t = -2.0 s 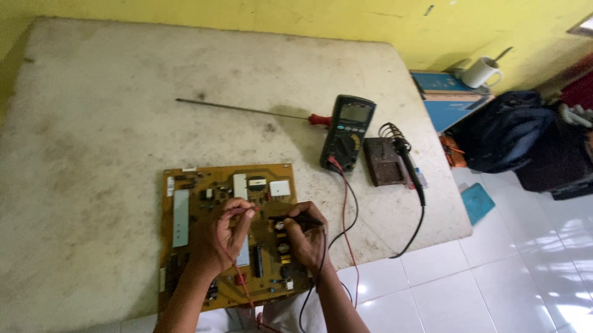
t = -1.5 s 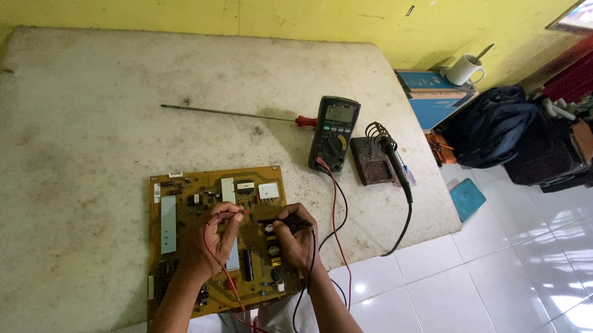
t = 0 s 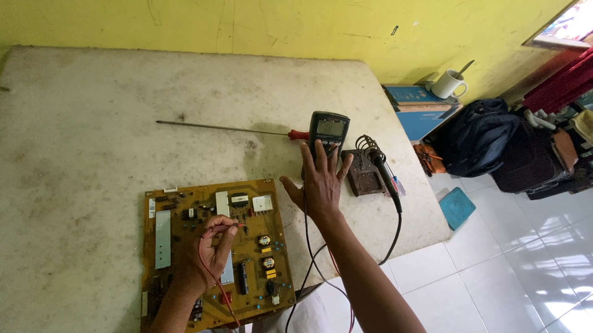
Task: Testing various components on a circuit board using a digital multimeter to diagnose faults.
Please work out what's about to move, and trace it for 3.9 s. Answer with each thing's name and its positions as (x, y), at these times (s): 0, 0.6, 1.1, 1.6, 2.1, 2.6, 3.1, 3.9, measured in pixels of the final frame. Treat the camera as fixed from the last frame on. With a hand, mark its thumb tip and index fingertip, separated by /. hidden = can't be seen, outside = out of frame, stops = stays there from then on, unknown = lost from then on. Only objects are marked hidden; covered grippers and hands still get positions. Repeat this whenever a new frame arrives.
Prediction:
black multimeter probe: hidden hidden (297, 217) (281, 234) (278, 235) stops
right hand: (281, 179)/(302, 145) (282, 178)/(306, 143) (290, 218)/(283, 200) (265, 236)/(273, 232) stops

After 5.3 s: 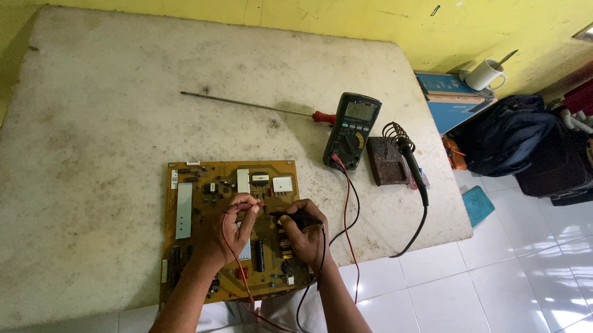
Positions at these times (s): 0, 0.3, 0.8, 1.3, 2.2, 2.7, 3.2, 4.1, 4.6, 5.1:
black multimeter probe: (296, 216) (296, 216) (296, 215) (301, 213) (294, 211) (294, 209) (294, 209) (293, 204) stops

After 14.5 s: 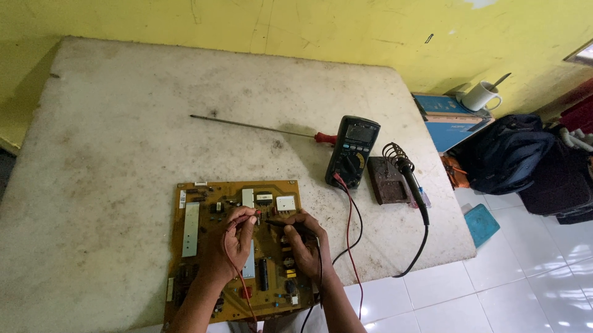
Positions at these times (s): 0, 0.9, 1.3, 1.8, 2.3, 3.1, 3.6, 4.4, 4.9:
red multimeter probe: (244, 218) (242, 221) (242, 221) (241, 221) (242, 221) (242, 221) (242, 220) (243, 221) (187, 218)
left hand: (251, 220)/(254, 216) (251, 222)/(253, 222) (251, 223)/(253, 222) (251, 223)/(253, 222) (251, 223)/(254, 222) (251, 222)/(253, 222) (250, 222)/(253, 223) (251, 223)/(253, 219) (191, 220)/(191, 216)
right hand: (289, 227)/(286, 225) (288, 223)/(283, 218) stops

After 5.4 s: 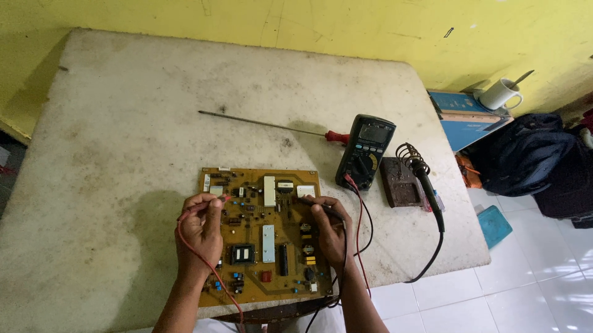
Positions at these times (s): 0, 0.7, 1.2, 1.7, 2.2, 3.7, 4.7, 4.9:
red multimeter probe: (209, 203) (264, 200) (269, 202) (271, 206) (272, 204) (248, 203) (258, 200) (256, 199)
black multimeter probe: (323, 207) (322, 207) (323, 212) (318, 214) (318, 213) (317, 219) (349, 206) (348, 205)
left hand: (214, 203)/(215, 200) (272, 202)/(273, 199) (276, 202)/(277, 198) (281, 204)/(281, 197) (281, 204)/(281, 196) (256, 201)/(255, 201) (265, 200)/(262, 199) (262, 200)/(260, 198)
right hand: (316, 207)/(313, 204) (349, 206)/(326, 205) (320, 209)/(315, 206) (315, 210)/(311, 207) (315, 209)/(311, 207) (310, 217)/(312, 213) (346, 209)/(350, 200) (344, 209)/(349, 200)

